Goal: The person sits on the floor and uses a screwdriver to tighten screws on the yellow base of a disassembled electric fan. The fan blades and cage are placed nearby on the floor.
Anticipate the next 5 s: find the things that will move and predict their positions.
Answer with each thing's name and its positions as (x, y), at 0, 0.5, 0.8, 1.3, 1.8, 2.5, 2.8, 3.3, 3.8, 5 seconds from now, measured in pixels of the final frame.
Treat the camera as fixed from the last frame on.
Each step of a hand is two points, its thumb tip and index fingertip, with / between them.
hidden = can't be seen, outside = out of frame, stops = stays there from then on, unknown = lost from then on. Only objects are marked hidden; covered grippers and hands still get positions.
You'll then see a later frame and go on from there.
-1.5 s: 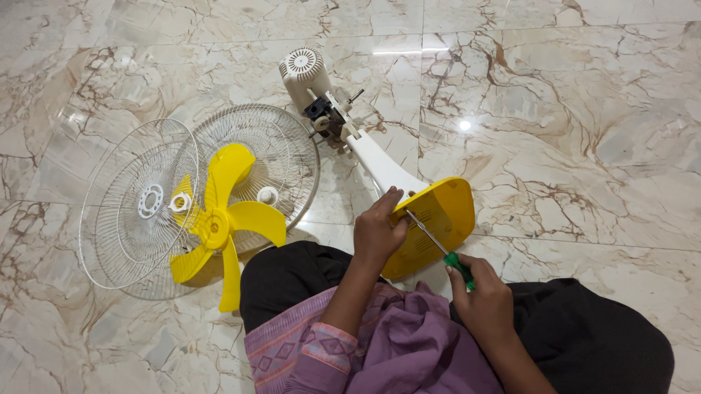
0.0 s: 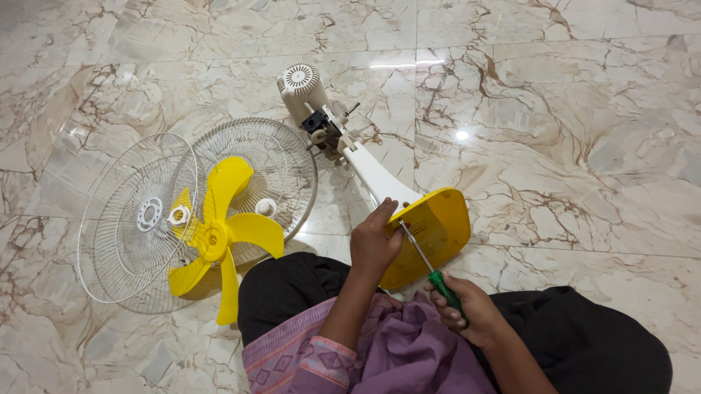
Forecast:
green-handled screwdriver: (430, 269) (437, 261) (429, 267) (426, 266) (430, 267) (431, 266) (429, 266) (434, 265) (438, 263) (448, 253)
left hand: (400, 229)/(395, 202) (401, 228)/(396, 202) (399, 227)/(395, 200) (398, 228)/(395, 201) (399, 228)/(395, 201) (399, 229)/(395, 202) (400, 229)/(395, 202) (399, 229)/(395, 203) (404, 227)/(395, 204) (404, 243)/(397, 226)
right hand: (447, 273)/(430, 287) (440, 277)/(451, 269) (438, 271)/(428, 283) (424, 286)/(438, 272) (445, 271)/(436, 271) (444, 275)/(435, 275) (436, 285)/(446, 275) (441, 283)/(450, 273) (447, 275)/(443, 271) (445, 272)/(457, 261)

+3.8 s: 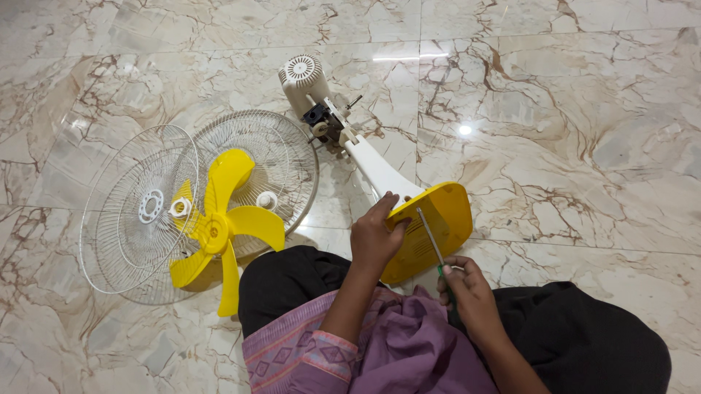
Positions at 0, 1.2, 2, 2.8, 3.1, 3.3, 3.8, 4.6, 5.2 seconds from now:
green-handled screwdriver: (439, 257) (450, 247) (440, 226) (416, 234) (412, 223) (406, 219) (405, 221) (415, 232) (413, 233)
yellow fan base: (429, 231) (437, 239) (446, 244) (441, 248) (430, 239) (426, 233) (418, 228) (419, 239) (419, 238)
left hand: (406, 221)/(397, 197) (406, 237)/(399, 219) (417, 250)/(421, 232) (415, 251)/(412, 232) (406, 244)/(391, 222) (405, 242)/(393, 221) (400, 238)/(389, 221) (395, 239)/(423, 196) (395, 226)/(426, 195)
right hand: (449, 269)/(444, 265) (447, 266)/(459, 255) (432, 246)/(446, 234) (428, 247)/(423, 228) (428, 240)/(420, 221) (426, 235)/(416, 216) (425, 233)/(416, 214) (433, 242)/(422, 223) (431, 241)/(421, 224)

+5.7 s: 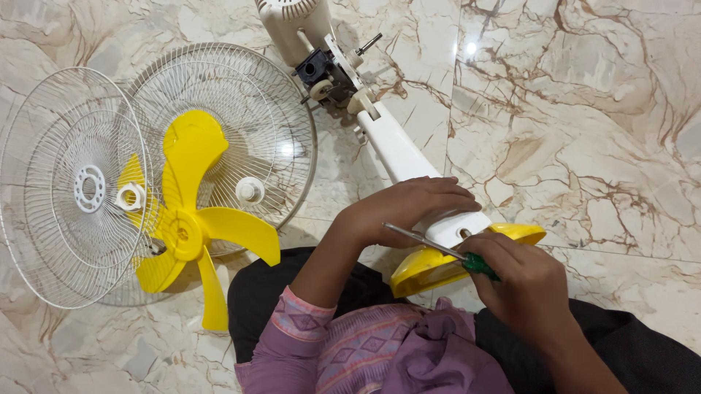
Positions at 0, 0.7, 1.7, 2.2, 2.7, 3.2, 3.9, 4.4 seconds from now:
green-handled screwdriver: (450, 253) (453, 247) (441, 243) (443, 237) (441, 229) (440, 219) (472, 263) (492, 281)
left hand: (433, 247)/(476, 204) (410, 252)/(474, 207) (426, 256)/(442, 218) (428, 250)/(444, 215) (430, 244)/(445, 215) (433, 236)/(439, 210) (431, 233)/(441, 207) (433, 230)/(441, 204)
right hand: (472, 265)/(469, 248) (467, 262)/(477, 241) (440, 245)/(453, 211) (446, 244)/(453, 216) (441, 244)/(451, 214) (436, 241)/(450, 214) (473, 286)/(493, 244) (499, 308)/(503, 284)

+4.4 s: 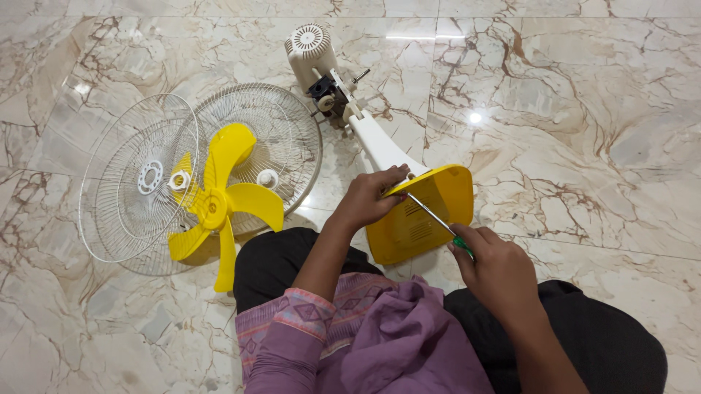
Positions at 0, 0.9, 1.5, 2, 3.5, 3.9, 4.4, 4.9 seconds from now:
green-handled screwdriver: (445, 225) (432, 232) (421, 242) (425, 235) (425, 253) (425, 234) (423, 231) (423, 222)
right hand: (452, 248)/(454, 229) (437, 249)/(441, 237) (434, 240)/(409, 236) (419, 246)/(425, 240) (426, 268)/(434, 240) (431, 260)/(435, 238) (429, 255)/(432, 234) (428, 236)/(435, 222)

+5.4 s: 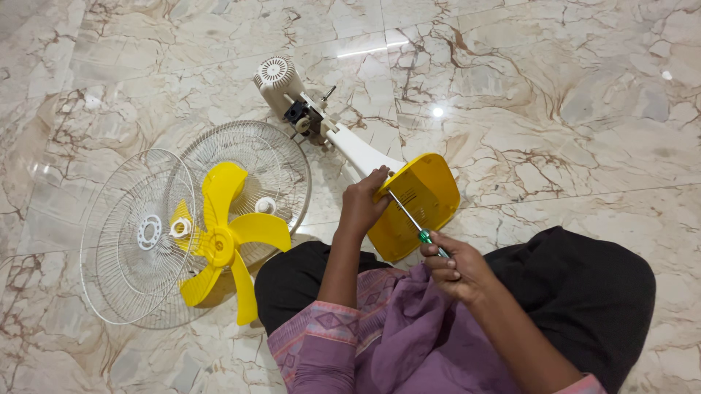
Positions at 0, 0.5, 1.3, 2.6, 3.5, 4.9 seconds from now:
green-handled screwdriver: (419, 229) (425, 225) (426, 216) (420, 225) (422, 215) (420, 221)
right hand: (434, 235)/(430, 239) (432, 233)/(438, 229) (436, 217)/(439, 225) (431, 219)/(420, 232) (440, 242)/(427, 211) (426, 242)/(423, 221)

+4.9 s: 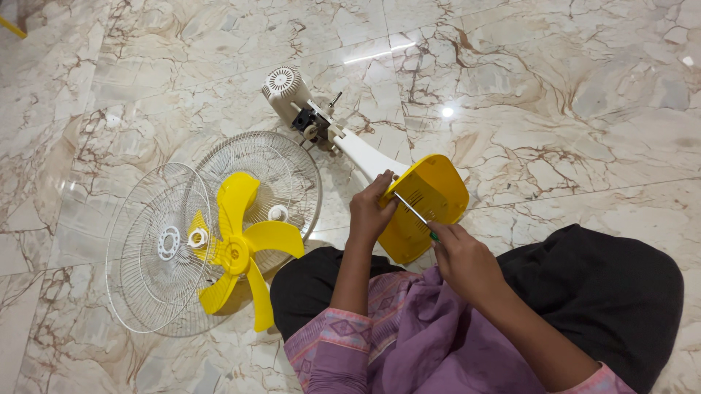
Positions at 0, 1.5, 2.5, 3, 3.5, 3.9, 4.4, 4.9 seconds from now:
green-handled screwdriver: (428, 225) (427, 228) (424, 234) (430, 231) (433, 221) (426, 232) (426, 241) (431, 229)
right hand: (435, 246)/(431, 225) (431, 235)/(433, 228) (435, 233)/(422, 244) (431, 247)/(438, 231) (441, 238)/(445, 227) (442, 230)/(427, 242) (432, 246)/(421, 245) (438, 249)/(434, 228)

